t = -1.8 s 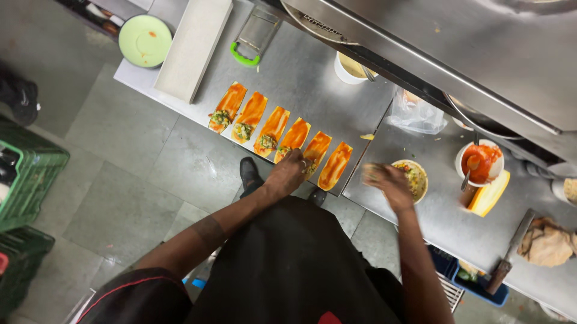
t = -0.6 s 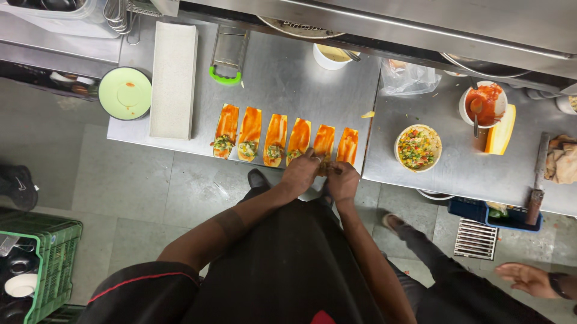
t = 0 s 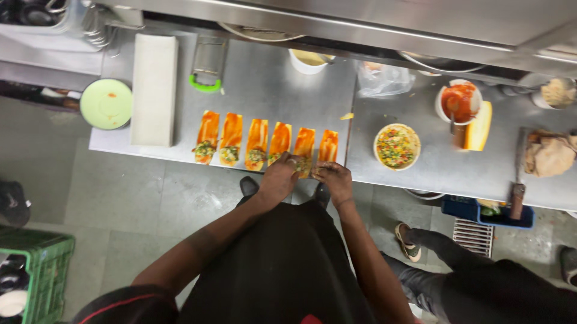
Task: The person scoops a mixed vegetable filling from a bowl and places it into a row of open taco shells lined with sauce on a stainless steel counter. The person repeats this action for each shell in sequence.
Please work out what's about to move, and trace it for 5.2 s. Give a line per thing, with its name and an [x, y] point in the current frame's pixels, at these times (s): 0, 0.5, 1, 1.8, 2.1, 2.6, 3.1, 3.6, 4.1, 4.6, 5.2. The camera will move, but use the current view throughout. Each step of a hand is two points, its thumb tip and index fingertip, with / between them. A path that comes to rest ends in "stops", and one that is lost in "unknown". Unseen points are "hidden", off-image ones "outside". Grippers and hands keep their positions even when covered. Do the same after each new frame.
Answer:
left hand: [298, 172]/[300, 160] [375, 169]/[366, 155] [385, 168]/[372, 155] [386, 172]/[372, 156] [385, 172]/[372, 158] [400, 172]/[379, 157] [391, 171]/[369, 156] [390, 171]/[362, 158] [387, 171]/[362, 160] [382, 172]/[360, 161] [380, 171]/[363, 162]
right hand: [321, 171]/[319, 165] [396, 148]/[403, 132] [403, 155]/[403, 140] [397, 159]/[398, 146] [403, 154]/[401, 145] [403, 155]/[400, 151] [406, 163]/[400, 154] [408, 174]/[400, 164] [412, 145]/[404, 147] [411, 145]/[403, 145] [408, 147]/[401, 137]

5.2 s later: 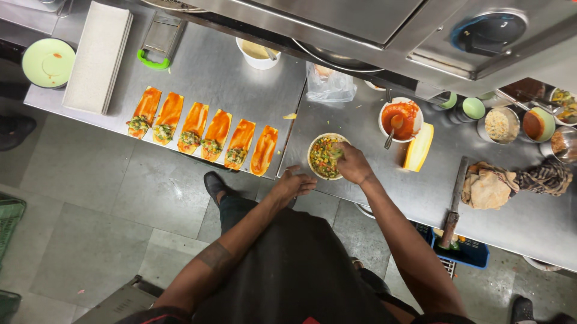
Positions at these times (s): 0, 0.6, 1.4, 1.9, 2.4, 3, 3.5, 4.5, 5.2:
left hand: [307, 177]/[298, 167] [310, 165]/[303, 154] [291, 171]/[287, 171] [387, 178]/[376, 179] [401, 188]/[387, 192] [406, 180]/[393, 189] [358, 208]/[350, 221] [281, 235]/[276, 231] [280, 204]/[278, 199]
right hand: [340, 158]/[335, 147] [340, 165]/[334, 154] outside outside outside outside outside [350, 188]/[344, 179] [338, 178]/[339, 171]

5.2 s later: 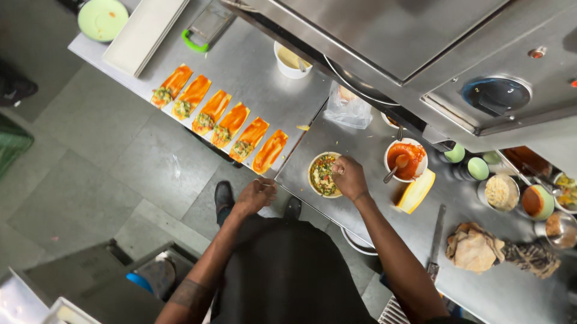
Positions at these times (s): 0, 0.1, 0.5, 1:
left hand: [273, 186]/[273, 183] [272, 185]/[270, 181] [259, 177]/[260, 176] [264, 173]/[265, 175]

